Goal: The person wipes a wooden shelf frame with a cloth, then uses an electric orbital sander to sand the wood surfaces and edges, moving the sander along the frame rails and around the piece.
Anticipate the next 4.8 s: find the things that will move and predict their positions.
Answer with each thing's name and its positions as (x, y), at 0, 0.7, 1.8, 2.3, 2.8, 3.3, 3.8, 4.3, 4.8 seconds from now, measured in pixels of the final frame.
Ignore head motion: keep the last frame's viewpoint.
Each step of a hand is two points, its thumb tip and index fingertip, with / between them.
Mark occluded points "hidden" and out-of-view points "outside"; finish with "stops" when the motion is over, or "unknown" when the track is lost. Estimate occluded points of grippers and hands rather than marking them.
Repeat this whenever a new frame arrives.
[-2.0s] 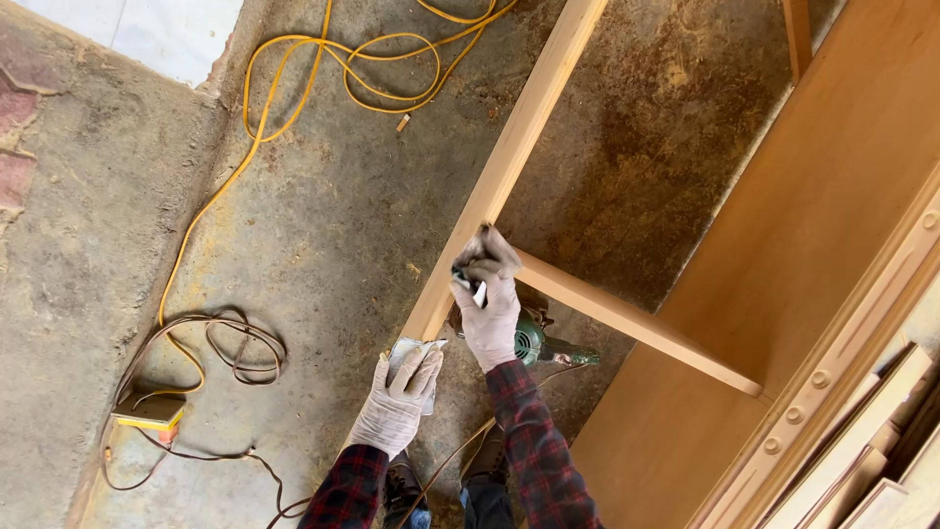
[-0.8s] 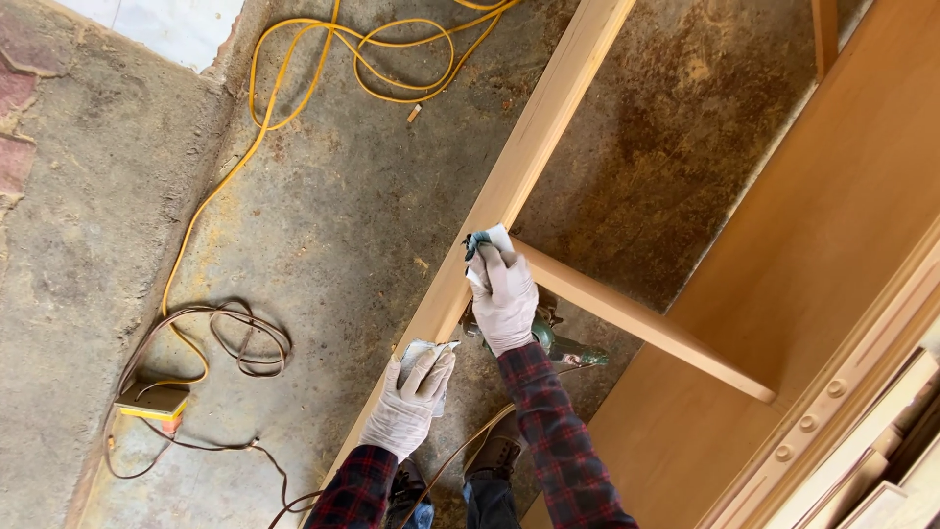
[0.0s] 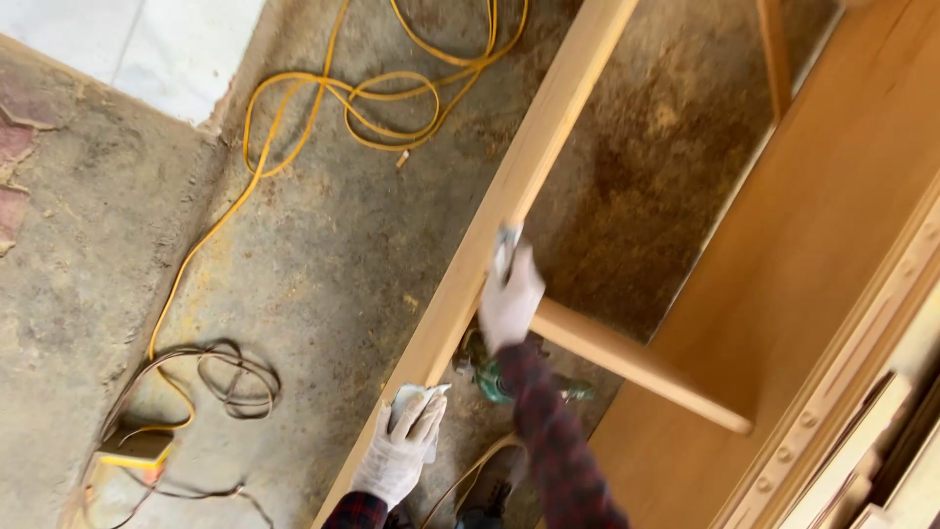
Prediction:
folded blue-backed sandpaper: (507, 247) (503, 277) (391, 460) (394, 459) (404, 433) (433, 410) outside outside outside
white cloth-like sanding sheet: (417, 404) (420, 404) (354, 507) (356, 516) (362, 517) (364, 523) outside outside outside
left hand: (427, 444)/(439, 401) (427, 446)/(440, 404) outside/(374, 526) outside/(373, 527) outside/(374, 527) outside/(377, 525) outside outside outside
right hand: (496, 257)/(505, 248) (490, 277)/(500, 280) (379, 467)/(389, 461) (385, 464)/(397, 458) (394, 437)/(406, 431) (418, 409)/(431, 402) outside outside outside

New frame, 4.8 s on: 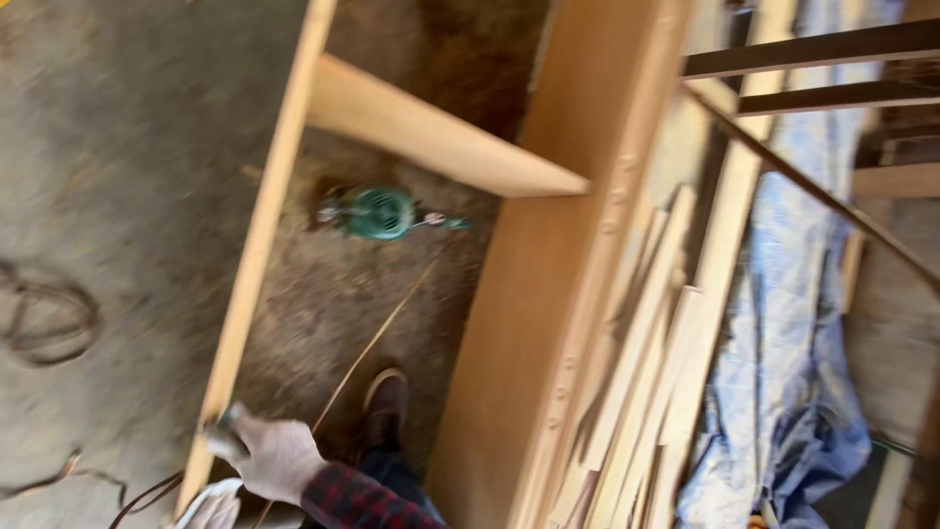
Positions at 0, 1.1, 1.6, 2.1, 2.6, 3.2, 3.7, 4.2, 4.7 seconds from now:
folded blue-backed sandpaper: (225, 433) (568, 274) (574, 242) (574, 253) (567, 272) (607, 172) (589, 240) (585, 274) (575, 301)
white cloth-like sanding sheet: (213, 498) (233, 183) (192, 203) (195, 200) (206, 207) (178, 236) (203, 199) (200, 176) (222, 174)
left hand: outside/(252, 495) (268, 233)/(271, 191) (232, 260)/(236, 218) (236, 261)/(240, 219) (237, 258)/(240, 220) (211, 279)/(213, 233) (234, 248)/(239, 204) (220, 242)/(222, 208) (237, 234)/(240, 192)
right hand: (235, 444)/(237, 417) (564, 283)/(566, 278) (566, 243)/(577, 243) (567, 252)/(572, 252) (561, 279)/(567, 278) (600, 181)/(608, 165) (584, 246)/(588, 237) (579, 283)/(581, 276) (562, 317)/(565, 318)

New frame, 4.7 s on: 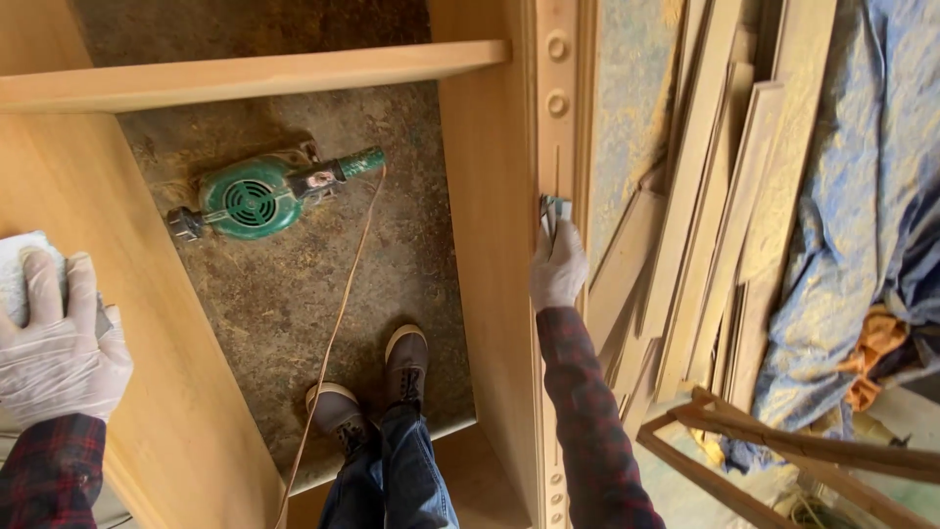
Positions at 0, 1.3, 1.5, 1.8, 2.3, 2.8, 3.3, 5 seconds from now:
green electric orbital sander: (253, 198) (253, 198) (253, 198) (253, 198) (253, 198) (253, 198) (253, 198) outside
folded blue-backed sandpaper: (554, 215) (561, 298) (560, 155) (562, 168) (360, 42) (232, 296) (293, 403) outside
white cloth-like sanding sheet: (32, 276) (20, 276) (24, 285) (36, 290) (52, 278) (226, 318) (325, 385) outside
left hand: (106, 323)/(69, 285) (134, 311)/(90, 259) (136, 315)/(92, 262) (143, 314)/(97, 261) (146, 308)/(97, 253) (227, 318)/(208, 287) (297, 400)/(301, 398) outside
right hand: (541, 241)/(546, 240) (545, 298)/(553, 282) (549, 156)/(552, 148) (553, 173)/(555, 155) (357, 55)/(364, 52) (251, 318)/(250, 295) (368, 200)/(335, 145) (596, 452)/(589, 435)

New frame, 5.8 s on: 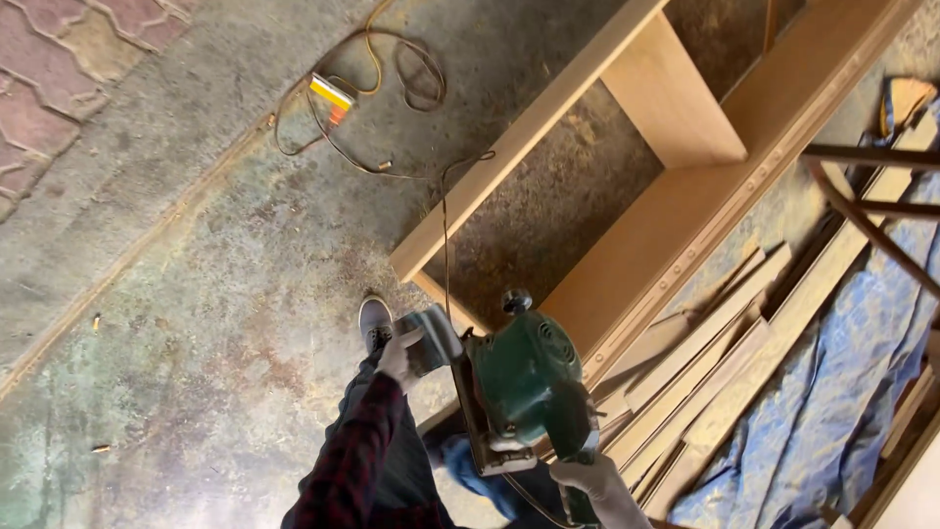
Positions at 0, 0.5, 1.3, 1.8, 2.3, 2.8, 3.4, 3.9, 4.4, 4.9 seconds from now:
green electric orbital sander: (526, 385) (505, 373) (482, 360) (501, 361) (506, 356) (505, 365) (517, 378) (508, 369) (495, 349) (468, 338)
folded blue-backed sandpaper: (416, 336) (457, 355) (428, 294) (462, 321) (472, 307) (470, 322) (494, 337) (485, 327) (469, 302) (439, 290)
white cloth-like sanding sheet: (438, 336) (455, 367) (446, 304) (488, 328) (494, 314) (494, 328) (515, 345) (505, 333) (491, 312) (461, 303)
left hand: (417, 328)/(423, 324) (456, 348)/(455, 347) (433, 287)/(439, 284) (471, 315)/(470, 308) (481, 306)/(477, 306) (480, 320)/(476, 321) (503, 333)/(497, 329) (494, 322)/(486, 321) (481, 302)/(472, 300) (450, 291)/(443, 286)

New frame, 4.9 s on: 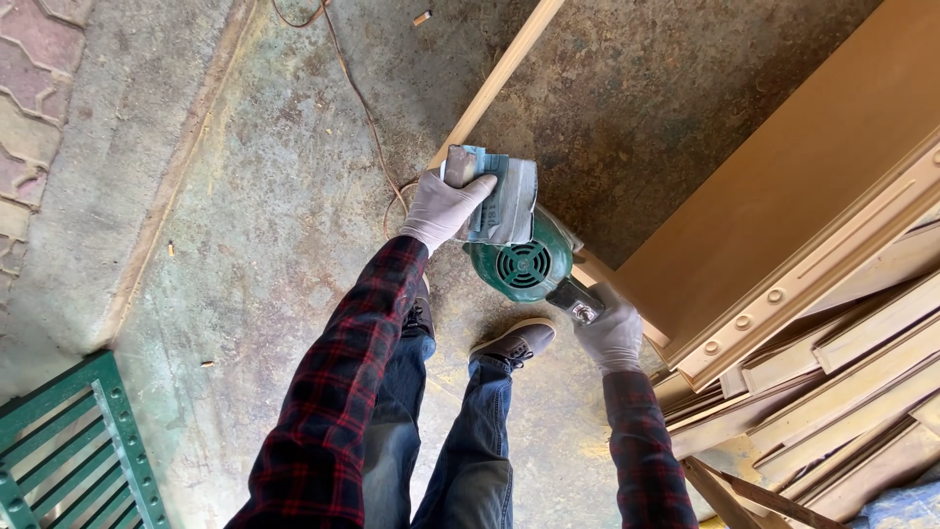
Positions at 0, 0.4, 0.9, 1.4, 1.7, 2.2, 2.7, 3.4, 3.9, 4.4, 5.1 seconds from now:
green electric orbital sander: (524, 257) (499, 242) (558, 284) (629, 335) (621, 336) (534, 278) (602, 304) (653, 373) (608, 345) (508, 246) (495, 276)
folded blue-backed sandpaper: (474, 182) (441, 160) (517, 209) (594, 274) (587, 275) (491, 196) (639, 215) (737, 324) (701, 293) (583, 160) (560, 192)
white cloth-like sanding sheet: (513, 201) (484, 179) (553, 230) (631, 287) (621, 291) (526, 221) (663, 249) (744, 359) (708, 326) (597, 201) (576, 233)
left hand: (492, 181)/(484, 176) (462, 157)/(448, 148) (535, 209)/(525, 198) (612, 271)/(605, 263) (603, 272)/(596, 260) (514, 202)/(502, 185) (656, 225)/(643, 219) (750, 336)/(724, 322) (710, 300)/(676, 291) (596, 168)/(571, 167) (579, 206)/(556, 194)
right hand: (581, 308)/(586, 297) (562, 308)/(563, 286) (611, 340)/(616, 325) (667, 367)/(679, 363) (657, 369)/(672, 362) (579, 336)/(587, 330) (586, 369)/(600, 367) (601, 393)/(612, 395) (540, 374)/(550, 373) (457, 301)/(472, 295) (458, 328)/(474, 333)

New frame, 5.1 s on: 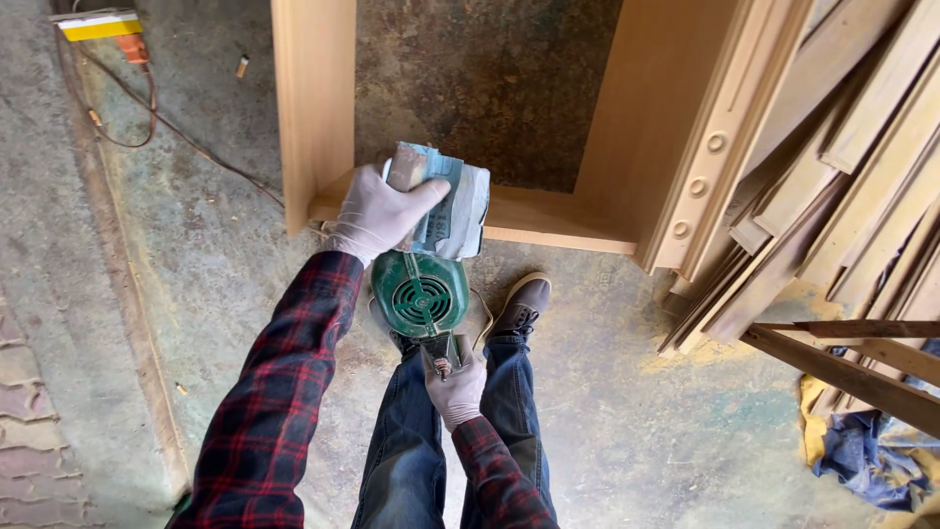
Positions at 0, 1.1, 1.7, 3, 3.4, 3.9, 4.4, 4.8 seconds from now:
green electric orbital sander: (420, 291) (625, 295) (496, 266) (326, 269) (411, 274) (547, 275) (613, 281) (581, 284)
folded blue-backed sandpaper: (423, 182) (674, 197) (552, 160) (351, 165) (430, 167) (596, 176) (675, 178) (649, 188)
white cloth-like sanding sheet: (464, 212) (701, 223) (575, 201) (388, 206) (467, 201) (624, 211) (699, 213) (671, 224)
left hand: (446, 186)/(425, 184) (688, 203)/(659, 197) (566, 173)/(538, 172) (373, 175)/(363, 162) (452, 173)/(429, 165) (618, 183)/(596, 183) (697, 188)/(657, 193) (671, 198)/(624, 200)
right hand: (424, 352)/(443, 347) (588, 350)/(598, 346) (461, 332)/(474, 323) (325, 341)/(351, 328) (410, 347)/(428, 335) (524, 338)/(539, 334) (575, 341)/(589, 329) (535, 340)/(547, 328)

